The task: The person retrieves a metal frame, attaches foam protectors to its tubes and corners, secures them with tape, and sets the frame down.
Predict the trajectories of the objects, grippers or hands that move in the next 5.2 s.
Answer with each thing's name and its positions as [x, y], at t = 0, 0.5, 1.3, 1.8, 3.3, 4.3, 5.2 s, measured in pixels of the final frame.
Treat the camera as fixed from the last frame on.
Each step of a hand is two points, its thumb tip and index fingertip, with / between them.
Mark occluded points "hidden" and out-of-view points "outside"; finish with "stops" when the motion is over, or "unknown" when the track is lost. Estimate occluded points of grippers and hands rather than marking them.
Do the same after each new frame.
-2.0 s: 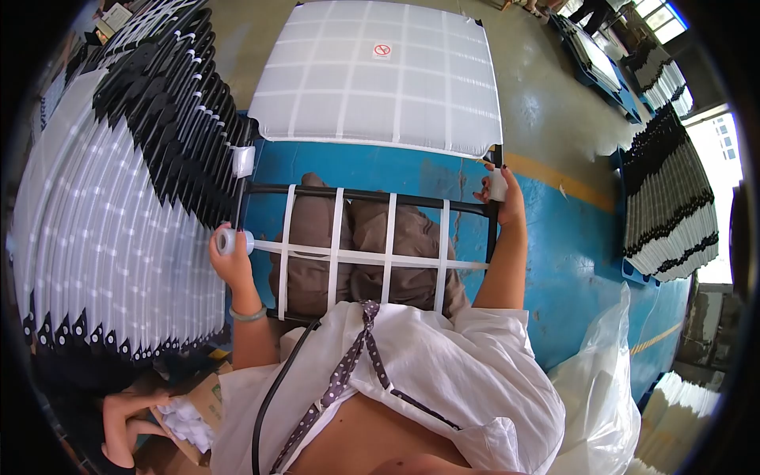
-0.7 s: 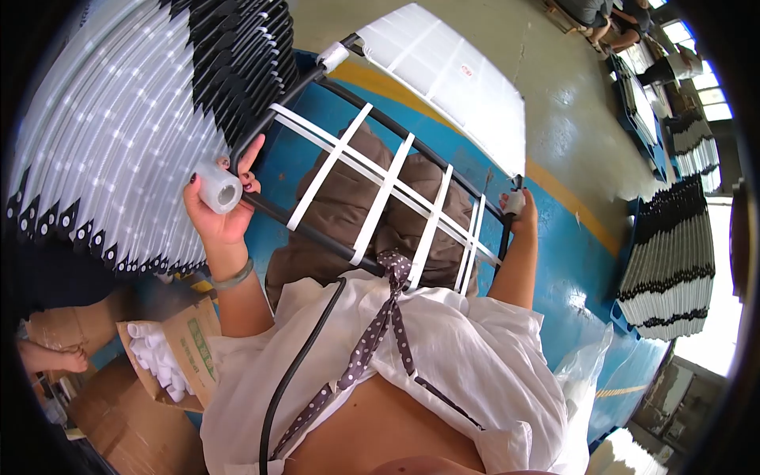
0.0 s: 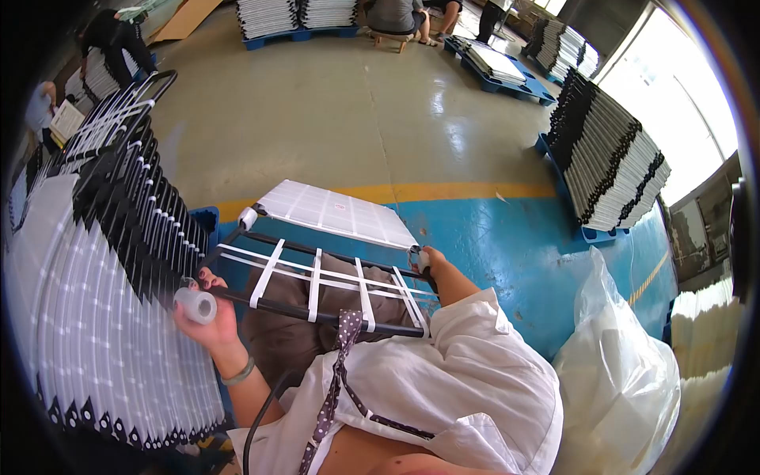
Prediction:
black metal frame with white fabric panel: [327, 237] [330, 236] [334, 233] [335, 234] [356, 219] [369, 217] [415, 231]
roll of clear tape: [196, 306] [197, 299] [206, 288] [211, 253] [222, 271] [279, 205] [350, 256]
left hand: [175, 301]/[194, 289] [178, 295]/[195, 282] [187, 284]/[201, 275] [189, 245]/[207, 241] [205, 259]/[213, 257] [268, 193]/[270, 190] [358, 240]/[355, 238]
right hand: [422, 244]/[417, 250] [421, 249]/[417, 255] [415, 303]/[392, 270] [427, 276]/[411, 266] [391, 323]/[393, 315] [396, 286]/[409, 286] [456, 287]/[461, 284]

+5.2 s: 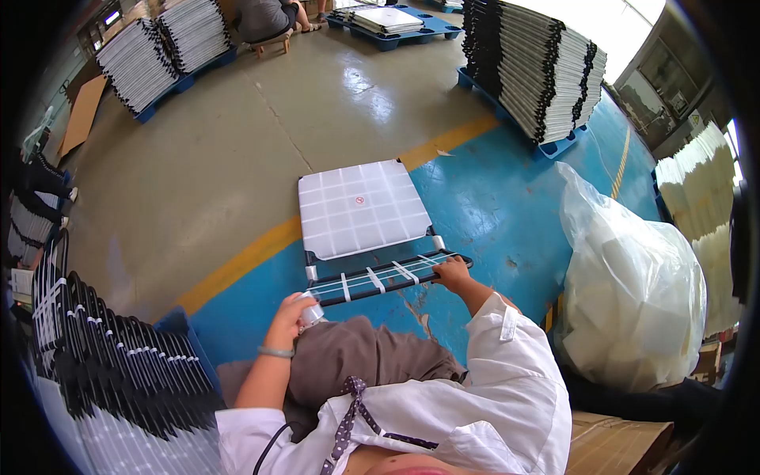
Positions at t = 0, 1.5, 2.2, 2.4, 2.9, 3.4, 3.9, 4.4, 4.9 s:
black metal frame with white fabric panel: [368, 241] [363, 294] stops
black metal frame with white fabric panel: hidden hidden hidden [98, 466] [173, 434] [166, 417] [148, 408] [247, 338] [299, 332]
roll of clear tape: [310, 313] [314, 402] [327, 402] [324, 367] [279, 251] [270, 243] [265, 231] [452, 285] [470, 319]
left hand: [308, 296]/[307, 292] [138, 389]/[120, 386] [72, 426]/[68, 421] unknown
right hand: [433, 282]/[438, 276] [310, 401]/[283, 387] [318, 402]/[302, 401] [315, 363]/[303, 356] [245, 235]/[227, 214] [241, 213]/[230, 204] [230, 192]/[220, 208] [439, 245]/[425, 240] [467, 272]/[453, 286]

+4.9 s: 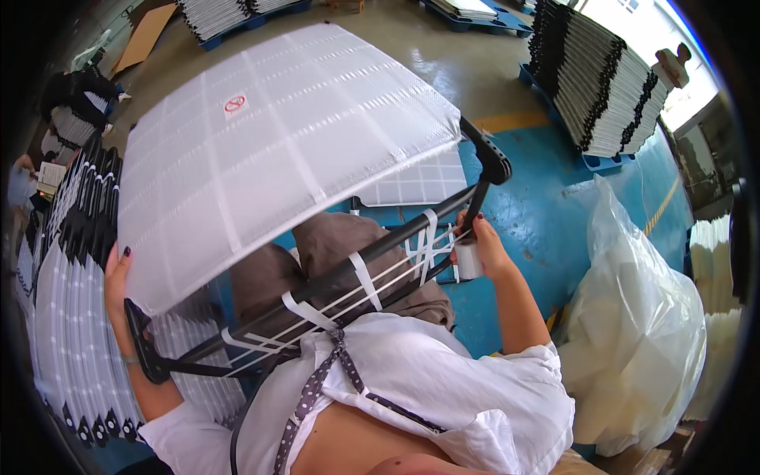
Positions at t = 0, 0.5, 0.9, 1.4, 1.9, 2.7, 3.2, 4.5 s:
black metal frame with white fabric panel: [303, 196] [277, 180] [274, 188] [256, 202] [245, 185] [257, 170] [255, 169] [288, 184]
roll of clear tape: [469, 260] [453, 257] [440, 251] [439, 225] [318, 189] [350, 213] [350, 215] hidden
cardboard box of foam pieces: outside outside outside outside outside outside [224, 473] [221, 419]
left hand: [124, 251]/[128, 234] [114, 222]/[97, 209] [150, 208]/[143, 200] [159, 240]/[151, 230] [262, 450]/[258, 451] [267, 471]/outside [282, 449]/[277, 452] [228, 410]/[223, 416]
right hand: [476, 212]/[460, 222] [444, 210]/[437, 230] [431, 215]/[424, 223] [428, 191]/[425, 181] [281, 166]/[281, 180] [327, 220]/[318, 218] [328, 223]/[316, 219] [339, 235]/[345, 225]

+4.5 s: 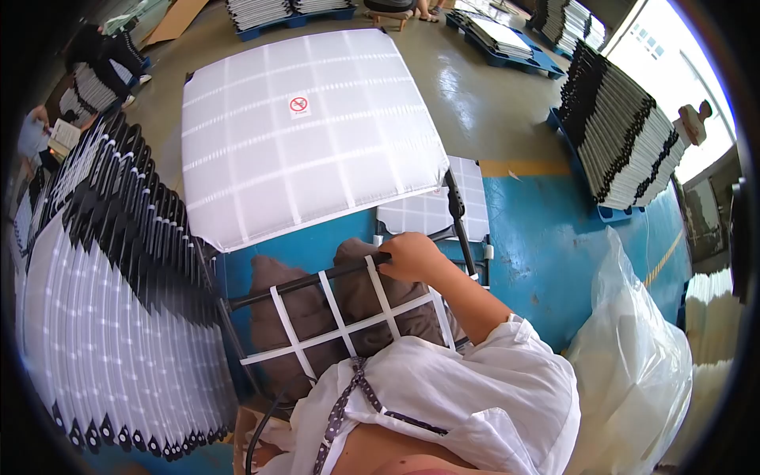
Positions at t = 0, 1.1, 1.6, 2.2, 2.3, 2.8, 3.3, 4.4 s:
roll of clear tape: hidden [312, 268] [287, 269] [268, 270] [264, 270] [266, 273] [273, 262] [257, 278]
white foam protector strip: hidden [207, 375] [198, 291] [215, 276] [213, 278] [221, 274] [223, 267] [208, 267]
left hand: [229, 420]/[222, 426] [207, 373]/[187, 381] [212, 284]/[177, 287] [203, 302]/[192, 271] [195, 290]/[188, 269] [212, 269]/[204, 257] [214, 270]/[208, 257] [203, 271]/[195, 256]
right hand: [384, 267]/[390, 258] [276, 262]/[274, 263] [223, 288]/[206, 258] [238, 277]/[231, 270] [231, 276]/[230, 272] [235, 280]/[241, 283] [240, 265]/[248, 274] [223, 275]/[230, 284]

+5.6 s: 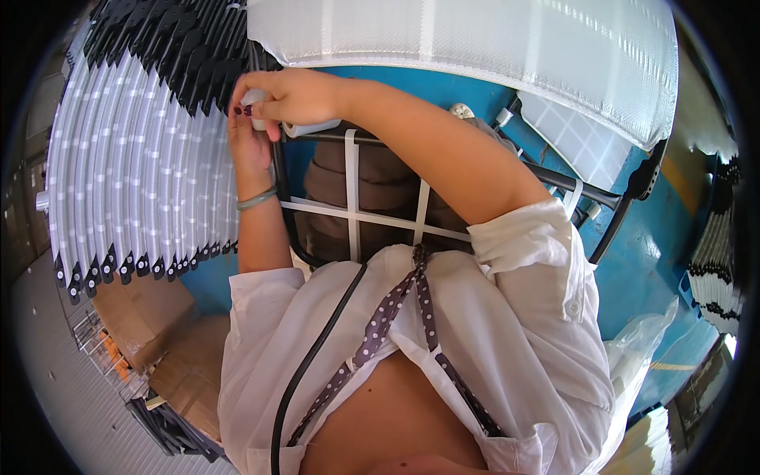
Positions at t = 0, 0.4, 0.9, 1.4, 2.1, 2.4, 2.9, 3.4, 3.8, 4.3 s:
roll of clear tape: [311, 126] [261, 121] [257, 79] [240, 88] [250, 84] [250, 93] [251, 97] [263, 113] [263, 108] [266, 105]
white foam protector strip: [255, 104] [258, 109] [263, 117] [264, 120] [263, 115] [261, 118] hidden hidden hidden hidden
left hand: [236, 105]/[242, 83] [255, 99]/[242, 85] [275, 129]/[237, 76] [243, 116]/[237, 87] [239, 111]/[240, 91] [239, 115]/[241, 99] [231, 113]/[239, 98] [225, 113]/[235, 103] [229, 111]/[235, 110] [243, 106]/[247, 98]
right hand: [254, 109]/[248, 114] [251, 80]/[233, 82] [240, 110]/[248, 64] [244, 110]/[230, 65] [247, 101]/[243, 56] [251, 106]/[244, 65] [257, 114]/[253, 70] [261, 137]/[270, 88] [275, 125]/[285, 83] [295, 114]/[301, 78]

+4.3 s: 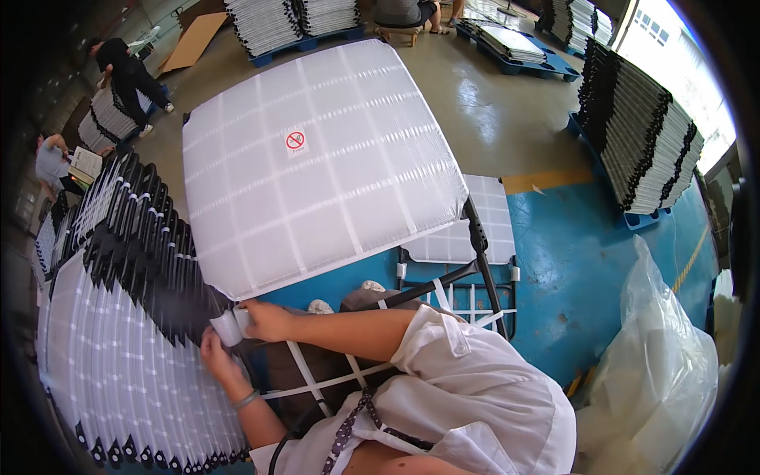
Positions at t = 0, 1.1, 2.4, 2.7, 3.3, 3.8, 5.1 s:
roll of clear tape: [228, 328] [229, 321] [202, 340] [210, 338] [231, 330] [237, 331] [242, 313]
white foam protector strip: hidden hidden [224, 317] [236, 315] [230, 303] [230, 303] hidden
left hand: [213, 331]/[214, 326] [220, 322]/[229, 311] [211, 340]/[202, 334] [222, 338]/[202, 333] [239, 339]/[212, 332] [250, 344]/[218, 334] [223, 316]/[225, 310]
right hand: [247, 329]/[243, 306] [235, 302]/[233, 297] [215, 325]/[220, 305] [224, 298]/[218, 307] [230, 321]/[244, 319] [234, 329]/[235, 318] [257, 314]/[253, 302]

